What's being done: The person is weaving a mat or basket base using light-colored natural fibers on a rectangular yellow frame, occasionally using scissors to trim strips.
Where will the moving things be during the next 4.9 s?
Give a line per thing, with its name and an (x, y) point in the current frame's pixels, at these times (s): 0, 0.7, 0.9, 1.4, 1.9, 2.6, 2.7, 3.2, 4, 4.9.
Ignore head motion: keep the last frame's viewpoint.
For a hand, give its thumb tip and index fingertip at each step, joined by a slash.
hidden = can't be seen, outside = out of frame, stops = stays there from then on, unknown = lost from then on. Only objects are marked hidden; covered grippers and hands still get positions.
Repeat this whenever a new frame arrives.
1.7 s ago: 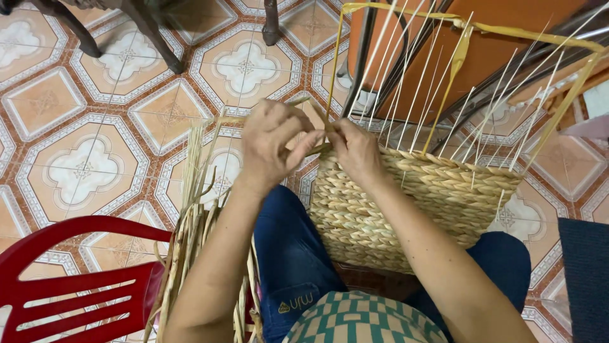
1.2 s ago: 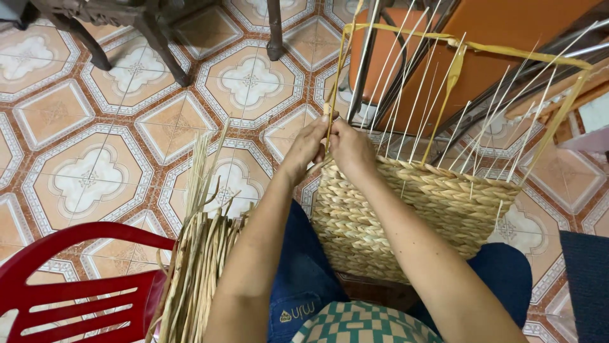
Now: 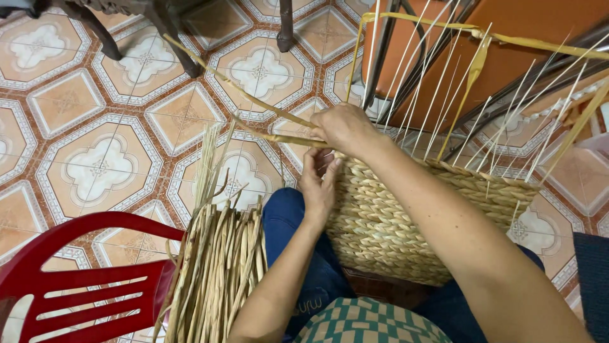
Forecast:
short dried fiber strand: (281, 138) (288, 145) (287, 144) (300, 115) (333, 165) (364, 117) (363, 196) (372, 149) (374, 155) (386, 169)
tapered dried fiber strand: (243, 92) (342, 119) (361, 110) (388, 79) (382, 229) (401, 211) (401, 211) (401, 211) (420, 72) (403, 149)
left hand: (341, 161)/(327, 150) (336, 135)/(341, 135) (336, 139)/(343, 135) (337, 138)/(340, 136) (344, 149)/(348, 137) (346, 135)/(346, 132) (349, 134)/(349, 129) (354, 128)/(355, 132) (359, 133)/(359, 132) (365, 125)/(360, 124)
right hand: (313, 134)/(322, 133) (352, 121)/(346, 117) (355, 134)/(355, 117) (356, 133)/(366, 115) (353, 204)/(351, 199) (348, 145)/(348, 144) (353, 150)/(353, 144) (384, 156)/(389, 147) (382, 126)/(379, 123) (401, 157)/(411, 160)

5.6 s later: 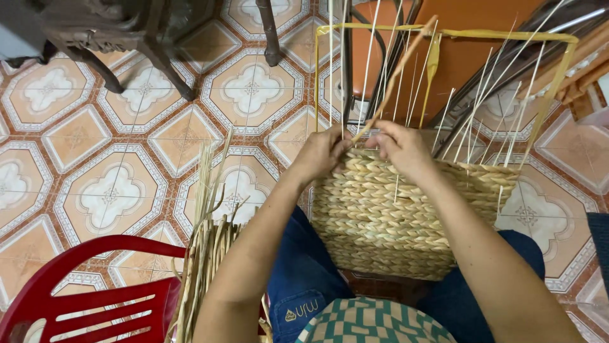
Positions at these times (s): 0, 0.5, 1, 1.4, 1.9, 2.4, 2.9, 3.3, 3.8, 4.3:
short dried fiber strand: (393, 81) (377, 147) (384, 149) (391, 151) (390, 152) (389, 151) hidden hidden hidden hidden
long thin dried fiber strand: hidden hidden hidden hidden hidden (224, 226) (303, 249) (418, 193) (459, 189) (462, 182)
left hand: (350, 144)/(350, 144) (355, 143)/(355, 144) (347, 141)/(347, 127) (238, 215)/(236, 210) (214, 227)/(208, 230) (230, 202)/(232, 199) (374, 199)/(373, 194) (349, 150)/(347, 142) (345, 157)/(341, 151) (351, 146)/(346, 140)
right hand: (377, 140)/(369, 126) (378, 151)/(383, 139) (395, 162)/(413, 164) (417, 172)/(426, 171) (414, 172)/(421, 172) (414, 166)/(420, 166) (400, 192)/(396, 186) unknown

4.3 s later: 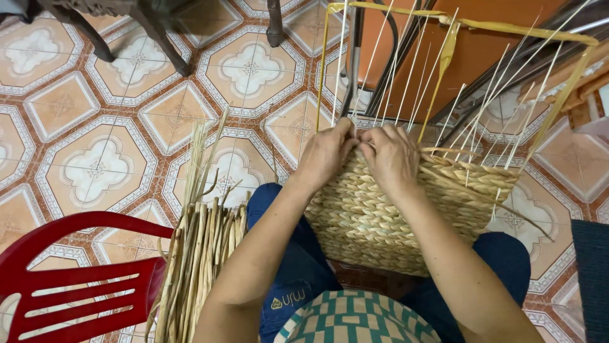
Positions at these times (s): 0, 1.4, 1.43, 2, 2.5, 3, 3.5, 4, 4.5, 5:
long thin dried fiber strand: (462, 186) (418, 204) (418, 203) (497, 203) (489, 137) (498, 93) (477, 194) (478, 204) (416, 182) (427, 232)
left hand: (354, 141)/(349, 134) (370, 131)/(367, 138) (369, 131)/(367, 137) (366, 129)/(353, 129) (379, 141)/(371, 137) (377, 130)/(381, 131) (386, 135)/(379, 138) (381, 136)/(382, 131) (387, 136)/(382, 136) (395, 141)/(396, 140)
right hand: (361, 147)/(368, 142) (400, 153)/(410, 152) (400, 152)/(411, 152) (393, 169)/(396, 155) (398, 146)/(400, 139) (406, 142)/(396, 140) (400, 153)/(408, 151) (402, 171)/(403, 167) (398, 137)/(398, 134) (418, 154)/(426, 150)

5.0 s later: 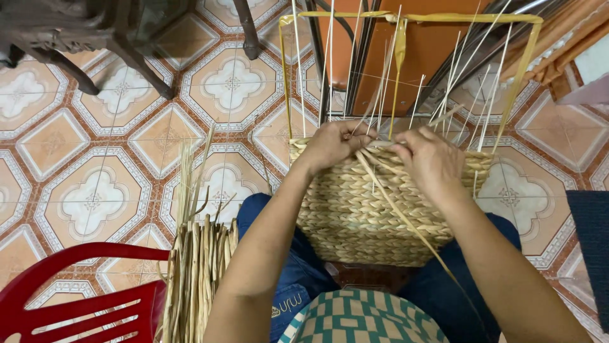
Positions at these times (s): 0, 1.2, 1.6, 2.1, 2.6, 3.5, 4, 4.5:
long thin dried fiber strand: (409, 225) (452, 111) (472, 146) (424, 155) (476, 174) (477, 200) (403, 169) (424, 184)
left hand: (367, 140)/(369, 139) (370, 141)/(365, 142) (372, 137)/(371, 139) (378, 139)/(380, 138) (369, 134)/(369, 121) (377, 134)/(369, 135) (377, 138)/(378, 131) (377, 151)/(381, 137)
right hand: (392, 149)/(400, 145) (384, 140)/(384, 142) (402, 139)/(393, 136) (407, 155)/(415, 155) (393, 171)/(399, 164) (391, 130)/(389, 124) (400, 128)/(405, 111) (429, 148)/(430, 143)

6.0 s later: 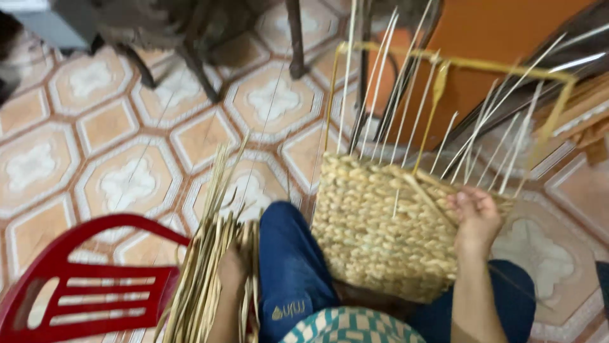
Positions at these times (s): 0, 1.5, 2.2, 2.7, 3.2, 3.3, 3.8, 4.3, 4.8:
woven fiber panel on yellow frame: (407, 191) (410, 204) stops
long thin dried fiber strand: (442, 212) (455, 230) hidden hidden hidden hidden hidden hidden hidden
long thick dried fiber strand: hidden hidden (560, 266) (553, 259) (549, 238) (552, 240) (465, 250) (488, 291) (439, 214)
left hand: (246, 246)/(239, 246) (405, 191)/(404, 183) (401, 178)/(400, 185) (406, 178)/(399, 192) (412, 192)/(417, 181) (417, 197)/(423, 182) (418, 185)/(413, 187) (428, 190)/(433, 183) (430, 177)/(429, 178)

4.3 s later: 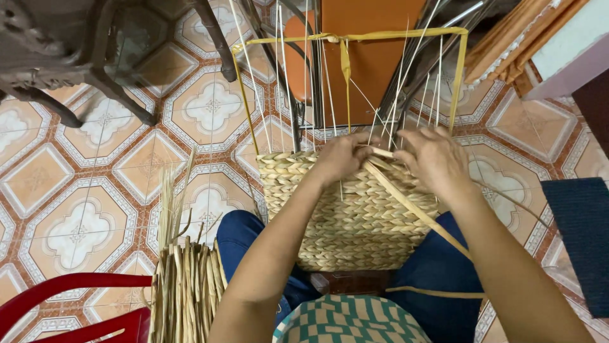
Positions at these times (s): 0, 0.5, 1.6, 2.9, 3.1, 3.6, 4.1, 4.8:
long thick dried fiber strand: (442, 233) (385, 173) (475, 83) (516, 188) (520, 207) (404, 181) (429, 190) (520, 163)
left hand: (370, 153)/(374, 144) (367, 140)/(367, 141) (376, 148)/(374, 141) (388, 155)/(387, 148) (386, 151)/(380, 144) (387, 148)/(383, 149) (388, 141)/(387, 142) (398, 159)/(393, 152)
right hand: (394, 155)/(401, 138) (377, 186)/(383, 155) (400, 150)/(390, 149) (410, 154)/(410, 148) (404, 153)/(403, 146) (399, 153)/(400, 146) (415, 158)/(430, 160) (409, 164)/(406, 151)

